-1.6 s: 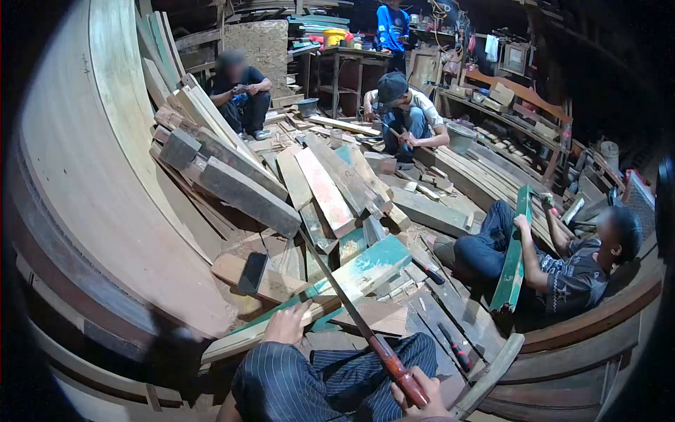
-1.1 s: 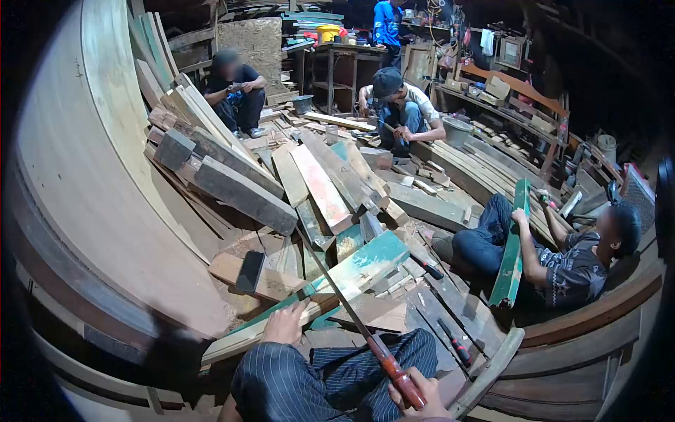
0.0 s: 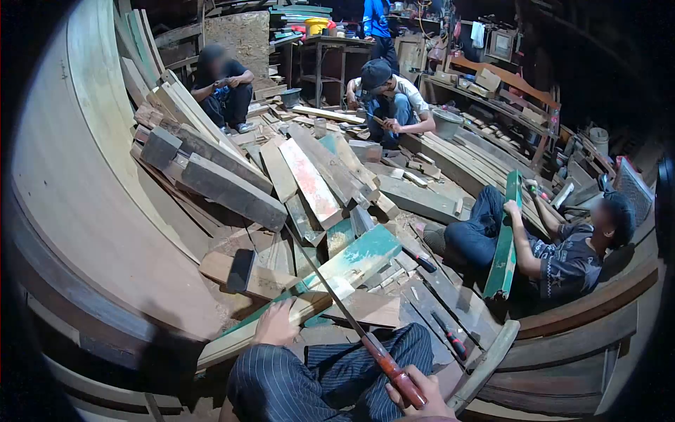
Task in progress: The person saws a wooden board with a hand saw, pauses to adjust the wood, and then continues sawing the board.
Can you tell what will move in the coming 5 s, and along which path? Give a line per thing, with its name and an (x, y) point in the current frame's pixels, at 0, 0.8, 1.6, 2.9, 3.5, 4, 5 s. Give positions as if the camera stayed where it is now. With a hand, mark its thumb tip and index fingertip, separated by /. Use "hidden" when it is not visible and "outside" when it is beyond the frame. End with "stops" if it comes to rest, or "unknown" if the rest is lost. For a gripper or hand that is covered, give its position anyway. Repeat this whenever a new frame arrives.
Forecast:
hand saw with red-brown handle: (363, 335) (354, 338) (353, 337) (356, 337) (358, 332) (345, 326) (345, 329)
right hand: (387, 384)/(390, 381) (377, 397)/(390, 385) (374, 397)/(387, 386) (376, 392)/(385, 385) (381, 389)/(396, 384) (360, 386)/(370, 375) (359, 390)/(369, 376)

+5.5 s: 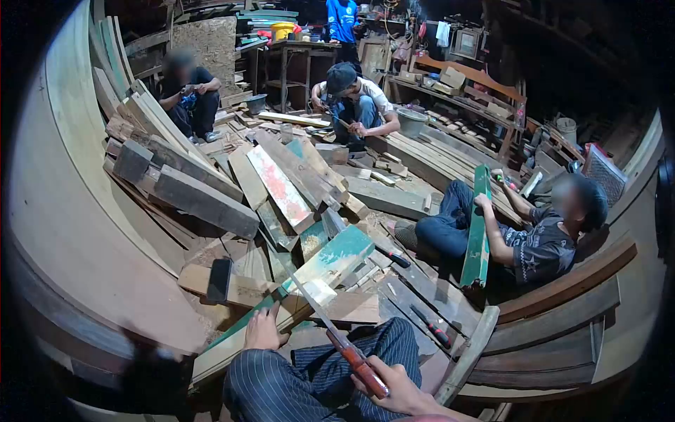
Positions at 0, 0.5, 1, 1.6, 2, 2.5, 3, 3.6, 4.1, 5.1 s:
hand saw with red-brown handle: (331, 329) (340, 329) (338, 332) (335, 324) (328, 315) (325, 320) (325, 319) (330, 334) (332, 324) (339, 347)
right hand: (353, 384)/(360, 370) (361, 387)/(369, 372) (364, 382)/(366, 372) (367, 371)/(374, 368) (362, 365)/(372, 360) (353, 371)/(358, 365) (347, 372)/(356, 366) (350, 387)/(361, 381) (353, 378)/(361, 367) (359, 404)/(363, 387)

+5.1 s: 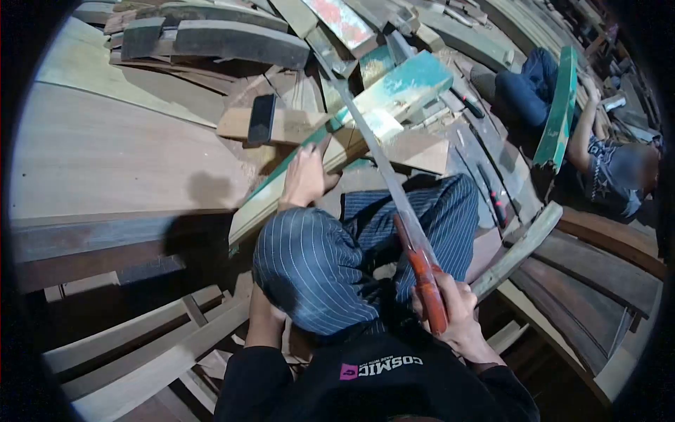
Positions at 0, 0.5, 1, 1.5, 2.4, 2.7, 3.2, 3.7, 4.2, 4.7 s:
hand saw with red-brown handle: (403, 209) (384, 172) (422, 218) (417, 206) (423, 226) (376, 152) (392, 179) (406, 217) (388, 165) (391, 190)
right hand: (412, 294)/(423, 275) (402, 254)/(410, 229) (433, 301)/(442, 275) (433, 280)/(443, 265) (432, 297)/(435, 274) (390, 234)/(399, 200) (410, 267)/(418, 246) (423, 288)/(427, 271) (408, 248)/(413, 237) (408, 275)/(412, 262)

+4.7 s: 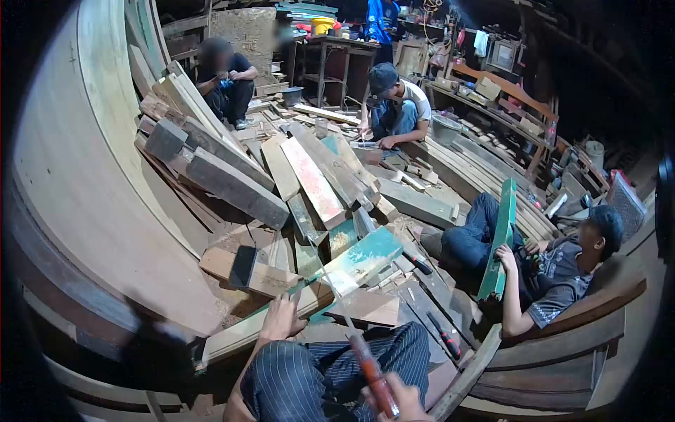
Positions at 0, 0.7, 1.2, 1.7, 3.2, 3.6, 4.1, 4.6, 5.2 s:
hand saw with red-brown handle: (353, 333) (366, 339) (345, 300) (331, 293) (372, 349) (363, 334) (346, 298) (340, 296) (337, 300)
right hand: (370, 389)/(372, 382) (382, 394)/(386, 381) (357, 362)/(361, 343) (348, 357)/(349, 333) (382, 401)/(383, 384) (381, 382)/(388, 373) (360, 353)/(368, 340) (349, 340)/(356, 325) (352, 352)/(354, 335)

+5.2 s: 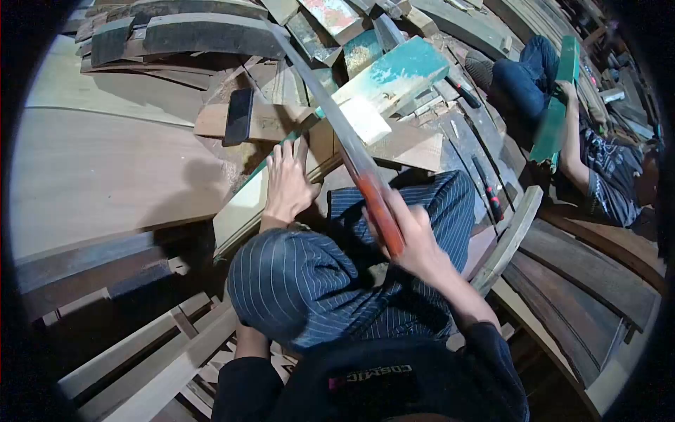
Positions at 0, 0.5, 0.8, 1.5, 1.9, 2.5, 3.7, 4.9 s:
hand saw with red-brown handle: (351, 148) (382, 180) (385, 193) (340, 135) (334, 126) (337, 134) stops
right hand: (376, 231)/(379, 207) (404, 269)/(408, 243) (405, 286)/(412, 266) (364, 234)/(371, 197) (365, 236)/(368, 198) (364, 237)/(367, 199) (359, 229)/(368, 206) (361, 231)/(364, 201)

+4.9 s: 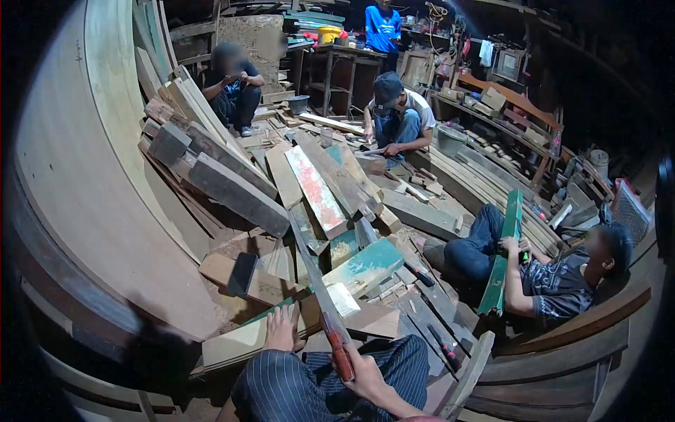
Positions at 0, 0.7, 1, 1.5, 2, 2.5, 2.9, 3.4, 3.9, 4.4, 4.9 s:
hand saw with red-brown handle: (325, 303) (333, 302) (334, 303) (340, 304) (341, 309) (352, 310) (345, 313) (349, 327) (347, 322) (344, 324) (350, 332)
pale wooden board: (276, 327) (270, 331) (270, 329) (266, 328) (260, 327) (263, 328) stops
left hand: (302, 341)/(296, 303) (301, 339)/(294, 304) (300, 338)/(294, 303) (297, 328)/(290, 302) (296, 324)/(291, 299) (297, 327)/(291, 297) (296, 329)/(291, 296) (299, 337)/(290, 300) stops
right hand: (335, 368)/(339, 347) (347, 350)/(354, 337) (349, 352)/(357, 338) (351, 358)/(362, 349) (357, 362)/(367, 353) (377, 356)/(383, 351) (364, 366)/(376, 359) (360, 376)/(373, 369) (362, 372)/(375, 365) (364, 374)/(378, 368) (375, 379)/(383, 374)

